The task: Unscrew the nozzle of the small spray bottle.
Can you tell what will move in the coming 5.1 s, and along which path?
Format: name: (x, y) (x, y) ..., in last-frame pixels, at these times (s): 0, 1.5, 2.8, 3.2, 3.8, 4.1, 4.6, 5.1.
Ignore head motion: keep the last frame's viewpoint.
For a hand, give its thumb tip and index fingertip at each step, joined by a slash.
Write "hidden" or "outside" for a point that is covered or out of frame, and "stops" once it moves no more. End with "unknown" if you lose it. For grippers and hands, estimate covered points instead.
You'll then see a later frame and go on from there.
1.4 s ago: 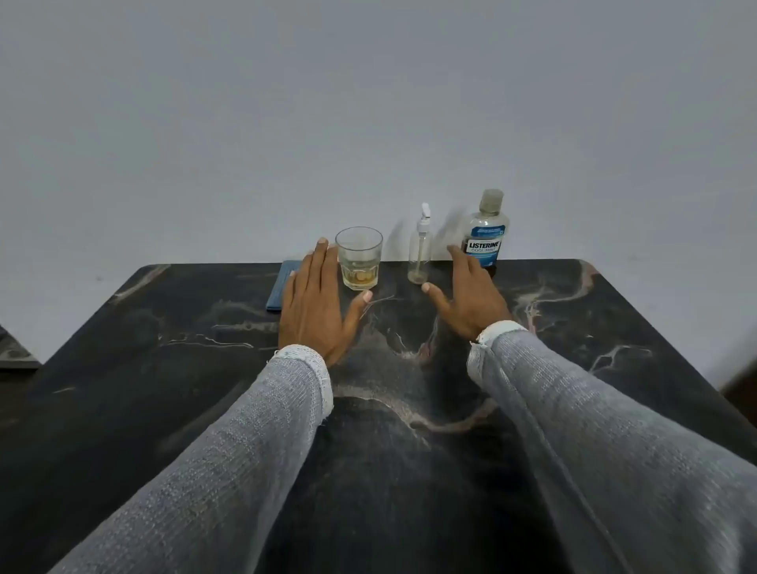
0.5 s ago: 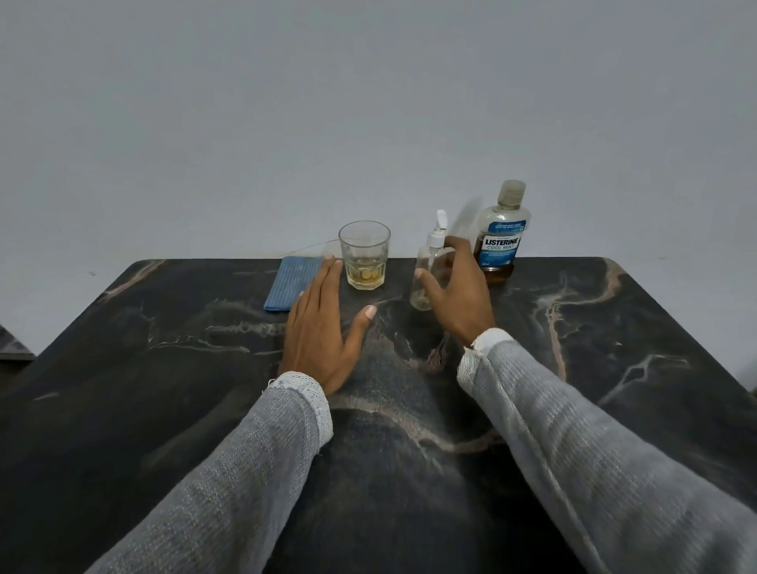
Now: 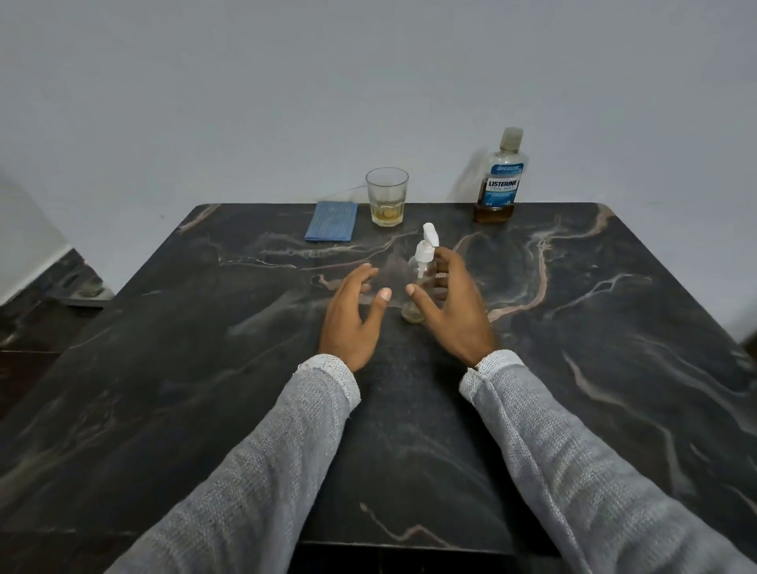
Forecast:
white pump nozzle with tube: (426, 247) (411, 259) (411, 262) (411, 259) (413, 259) (411, 258) (410, 256) (398, 209)
left hand: (385, 291)/(377, 268) (409, 259)/(412, 249) (402, 261)/(414, 251) (410, 265)/(410, 253) (402, 262)/(414, 247) (412, 268)/(410, 249) (415, 266)/(406, 246) (405, 221)/(392, 197)
right hand: (407, 286)/(427, 250) (402, 306)/(417, 274) stops

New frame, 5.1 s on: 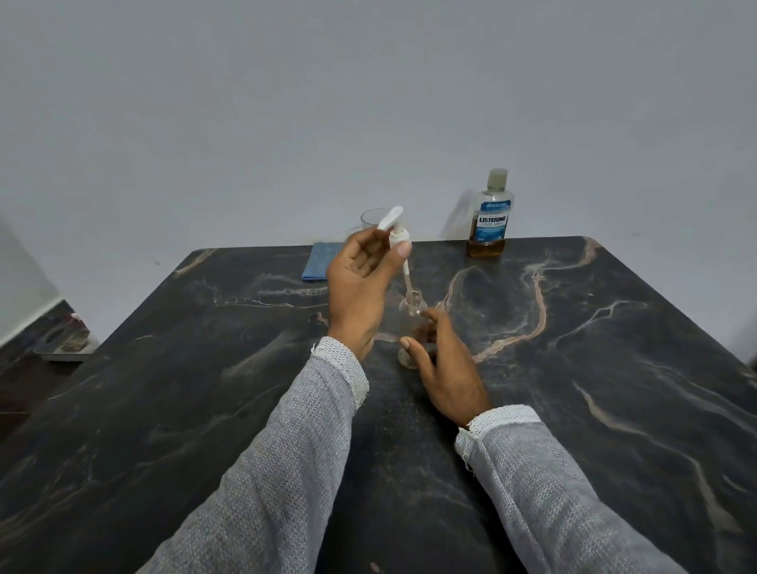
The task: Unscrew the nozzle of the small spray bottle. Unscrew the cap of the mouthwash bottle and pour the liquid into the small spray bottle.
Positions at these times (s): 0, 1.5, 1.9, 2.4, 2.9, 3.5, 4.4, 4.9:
white pump nozzle with tube: (399, 237) (350, 309) (350, 311) (355, 315) stops
left hand: (405, 250)/(391, 228) (361, 314)/(347, 308) (362, 316)/(344, 308) (364, 321)/(341, 305) (367, 327)/(340, 307) (373, 270)/(355, 249) (416, 249)/(408, 225) (415, 244)/(409, 224)
right hand: (403, 338)/(416, 311) (403, 338)/(417, 311) (402, 338)/(418, 310) (397, 346)/(419, 310) (393, 350)/(421, 310) (469, 276)/(480, 271) (463, 209)/(506, 186) (473, 211)/(505, 186)

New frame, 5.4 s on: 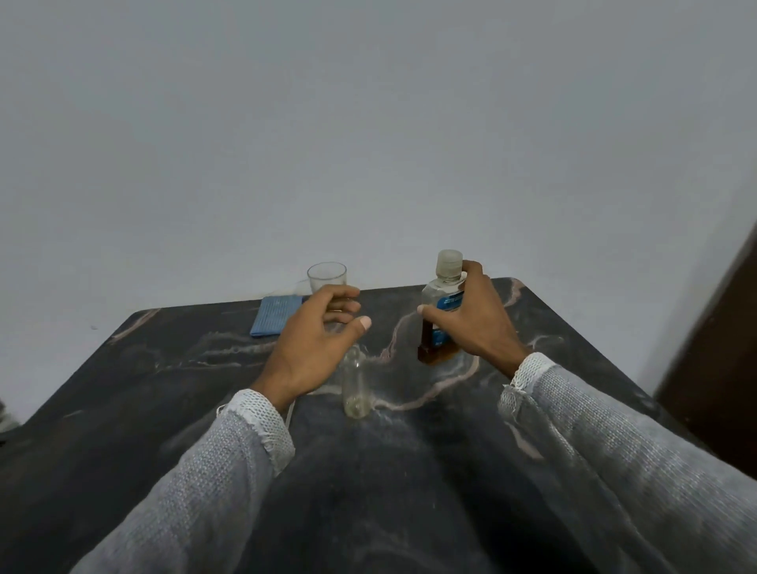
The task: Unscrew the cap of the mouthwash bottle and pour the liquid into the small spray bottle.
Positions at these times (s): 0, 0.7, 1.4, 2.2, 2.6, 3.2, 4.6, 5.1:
Listerine mouthwash bottle: (441, 320) (442, 430) (441, 428) (440, 433) (441, 427) stops
translucent mouthwash cap: (448, 264) (450, 371) (442, 361) (447, 368) (446, 369) (449, 369) (453, 365) (469, 323)
left hand: (366, 318)/(358, 291) (459, 480)/(435, 422) (459, 463)/(446, 425) (458, 468)/(448, 438) (458, 465)/(450, 429) stops
right hand: (418, 306)/(451, 265) (413, 443)/(458, 361) (396, 345)/(416, 350) (402, 355)/(426, 351) (399, 375)/(409, 380) (404, 381)/(431, 378) (433, 398)/(423, 350) (463, 346)/(455, 316)

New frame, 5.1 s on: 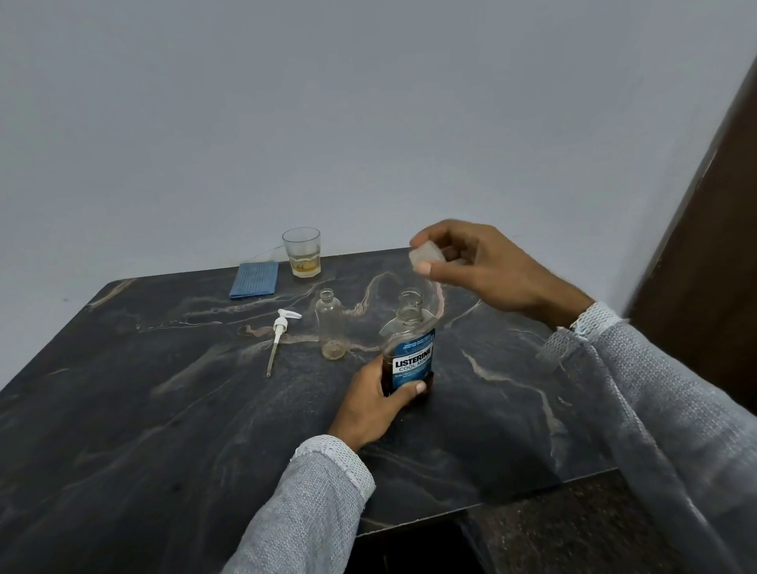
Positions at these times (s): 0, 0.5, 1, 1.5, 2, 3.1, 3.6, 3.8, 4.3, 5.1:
Listerine mouthwash bottle: (409, 353) (408, 352) (407, 354) (408, 353) (406, 355) (387, 296) (384, 285) (381, 283) (377, 279) (373, 278)
translucent mouthwash cap: (427, 257) (459, 299) (458, 319) stops
left hand: (424, 384)/(413, 354) (422, 386)/(413, 359) (422, 385)/(411, 355) (427, 393)/(409, 350) (323, 346)/(317, 334) (341, 332)/(323, 308) stops
right hand: (418, 267)/(412, 245) (452, 300)/(458, 293) (455, 322)/(461, 312) (452, 331)/(455, 308) (398, 365)/(403, 332) (377, 314)/(386, 279) (381, 304)/(384, 267) (381, 302)/(382, 266) (380, 296)/(377, 259) (376, 290)/(372, 256)

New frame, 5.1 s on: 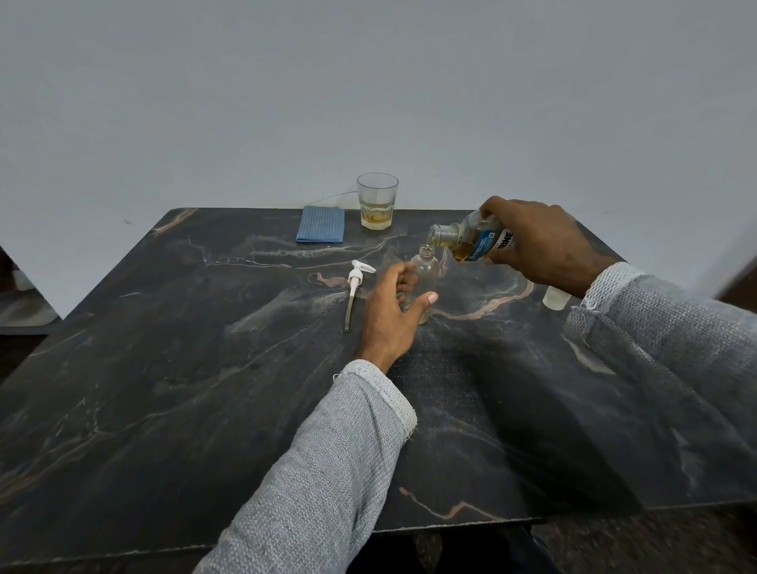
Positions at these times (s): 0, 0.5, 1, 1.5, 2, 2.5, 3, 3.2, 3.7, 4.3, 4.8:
Listerine mouthwash bottle: (481, 238) (484, 232) (485, 228) (487, 224) (490, 221) (491, 215) stops
right hand: (482, 253)/(483, 212) (487, 248)/(486, 205) (488, 244)/(488, 202) (493, 239)/(491, 197) (494, 236)/(493, 193) (497, 232)/(494, 190) (497, 229)/(496, 186) stops

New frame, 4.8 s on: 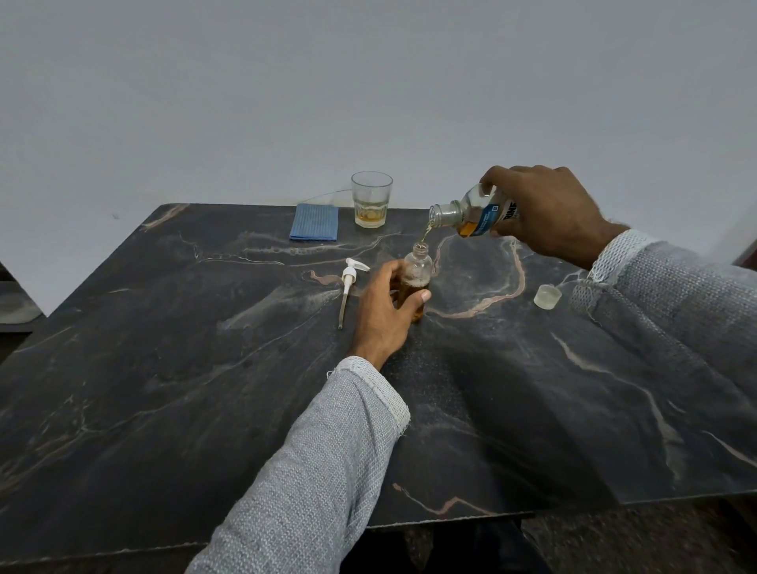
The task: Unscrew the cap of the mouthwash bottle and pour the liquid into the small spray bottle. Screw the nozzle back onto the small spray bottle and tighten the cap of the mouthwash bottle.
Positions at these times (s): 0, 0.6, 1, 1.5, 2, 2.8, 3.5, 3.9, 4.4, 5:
white pump nozzle with tube: (349, 276) (349, 276) (349, 276) (349, 276) (349, 276) (349, 276) (349, 276) (352, 268) (363, 163) (410, 161)
Listerine mouthwash bottle: (483, 211) (492, 255) (505, 270) stops
left hand: (426, 291)/(407, 262) (424, 292)/(406, 261) (423, 293)/(404, 262) (425, 293)/(409, 263) (426, 292)/(408, 263) (356, 257)/(354, 249) (342, 264)/(334, 262) (369, 264)/(341, 277) (372, 166)/(362, 159) (414, 166)/(407, 152)
right hand: (489, 225)/(487, 183) (476, 262)/(489, 227) (491, 273)/(505, 244) (495, 279)/(505, 246) (508, 276)/(558, 249) (395, 297)/(431, 262) (393, 303)/(414, 274) stops

